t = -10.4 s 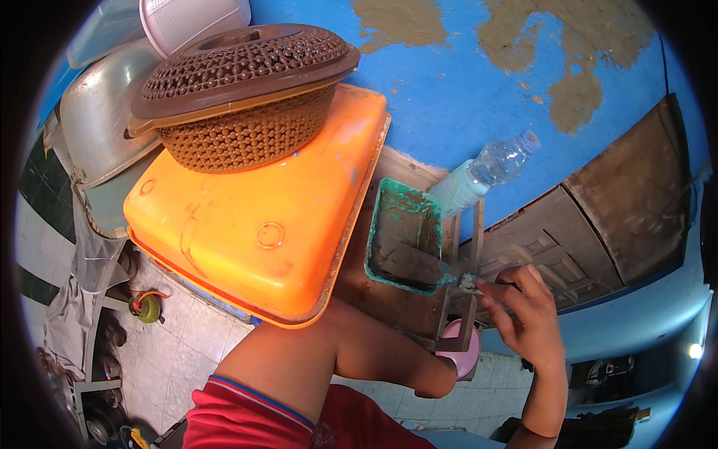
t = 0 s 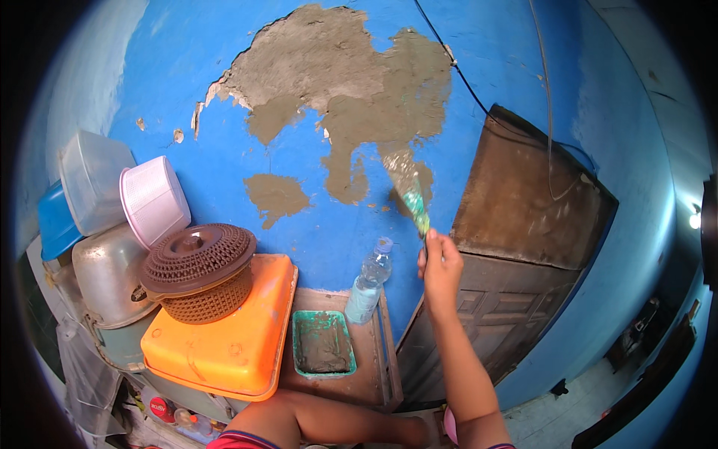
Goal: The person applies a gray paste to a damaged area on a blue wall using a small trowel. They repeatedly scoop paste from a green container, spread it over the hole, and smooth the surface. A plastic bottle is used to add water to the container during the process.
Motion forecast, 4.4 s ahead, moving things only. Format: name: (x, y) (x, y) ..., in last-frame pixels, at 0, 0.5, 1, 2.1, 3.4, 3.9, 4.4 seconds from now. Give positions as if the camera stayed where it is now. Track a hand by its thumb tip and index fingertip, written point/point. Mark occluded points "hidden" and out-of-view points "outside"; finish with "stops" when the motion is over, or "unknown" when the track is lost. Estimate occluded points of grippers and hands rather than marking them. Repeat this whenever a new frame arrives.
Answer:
small trowel with green handle: (413, 200) (356, 314) (348, 316) (345, 322) (356, 338) (354, 330) (345, 332)
right hand: (431, 232)/(419, 244) (381, 344)/(373, 346) (372, 341)/(366, 342) (370, 347)/(370, 346) (381, 347)/(379, 332) (378, 337)/(379, 325) (360, 337)/(366, 331)

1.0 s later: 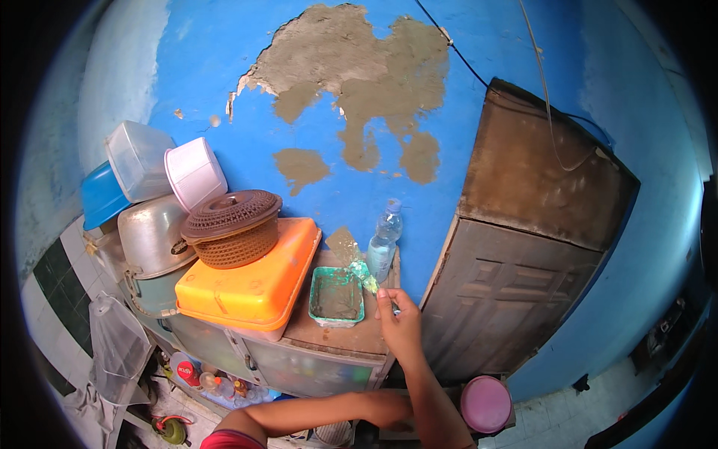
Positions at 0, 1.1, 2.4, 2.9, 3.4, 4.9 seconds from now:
small trowel with green handle: (359, 268) (357, 274) (366, 290) (366, 284) (358, 285) (361, 304)
left hand: (407, 428)/(414, 419) (332, 322)/(323, 315) (330, 322)/(323, 318) (328, 322)/(321, 321) stops
right hand: (379, 291)/(375, 295) (377, 297)/(379, 298) (388, 298)/(387, 285) (388, 291)/(389, 280) (370, 290)/(377, 286) (384, 291)/(381, 300)

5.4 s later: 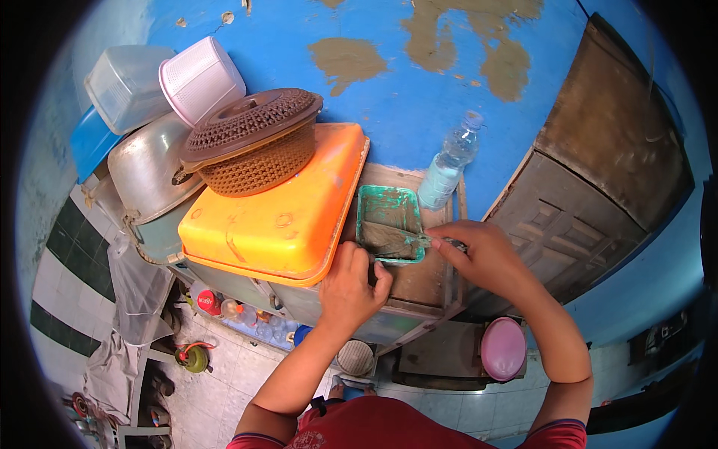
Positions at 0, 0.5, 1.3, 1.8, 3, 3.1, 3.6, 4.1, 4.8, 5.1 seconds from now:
small trowel with green handle: (413, 239) (415, 240) (413, 240) (422, 236) (435, 231) (436, 231) (441, 223) (441, 227) (443, 212) (447, 200)
right hand: (437, 243)/(431, 233) (445, 252)/(437, 239) (437, 241)/(434, 232) (449, 237)/(450, 239) (454, 253)/(460, 234) (456, 253)/(463, 235) (461, 252)/(466, 238) (461, 249)/(465, 236) (464, 243)/(467, 232) (467, 234)/(471, 224)

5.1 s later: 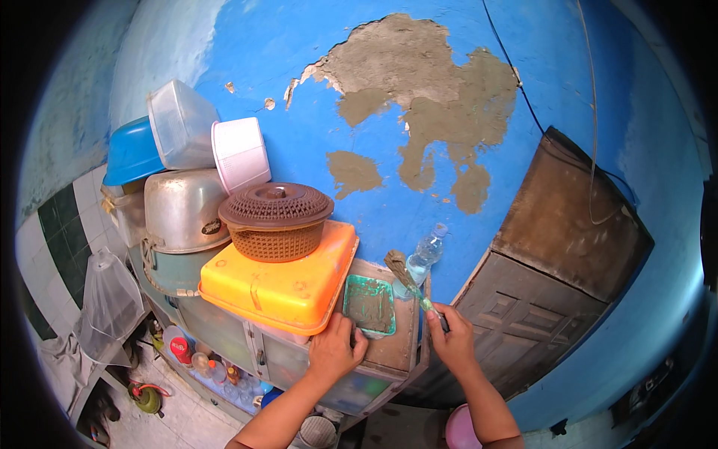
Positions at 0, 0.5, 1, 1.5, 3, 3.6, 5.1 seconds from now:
small trowel with green handle: (415, 288) (425, 264) (436, 84) (438, 48) (454, 56) (446, 51) (453, 42)
right hand: (429, 314)/(432, 307) (439, 288)/(441, 282) (445, 104)/(444, 109) (442, 58)/(441, 66) (458, 67)/(461, 78) (457, 58)/(458, 71) (464, 47)/(466, 61)

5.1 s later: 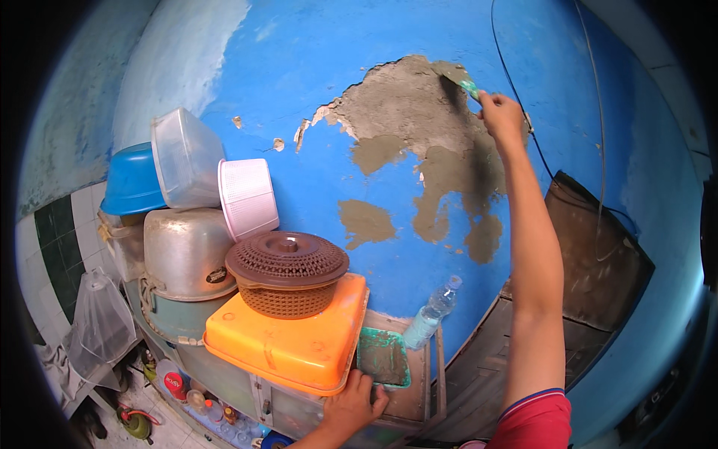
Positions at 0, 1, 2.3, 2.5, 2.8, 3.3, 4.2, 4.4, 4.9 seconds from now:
small trowel with green handle: (467, 86) (482, 116) (472, 123) (464, 100) (466, 113) (476, 108) (470, 105) (461, 104) (472, 115)
right hand: (478, 92)/(479, 106) (492, 122)/(492, 135) (481, 134)/(483, 148) (474, 114)/(476, 127) (476, 124)/(481, 138) (482, 119)/(486, 133) (482, 114)/(486, 128) (474, 114)/(480, 129) (482, 129)/(484, 143)

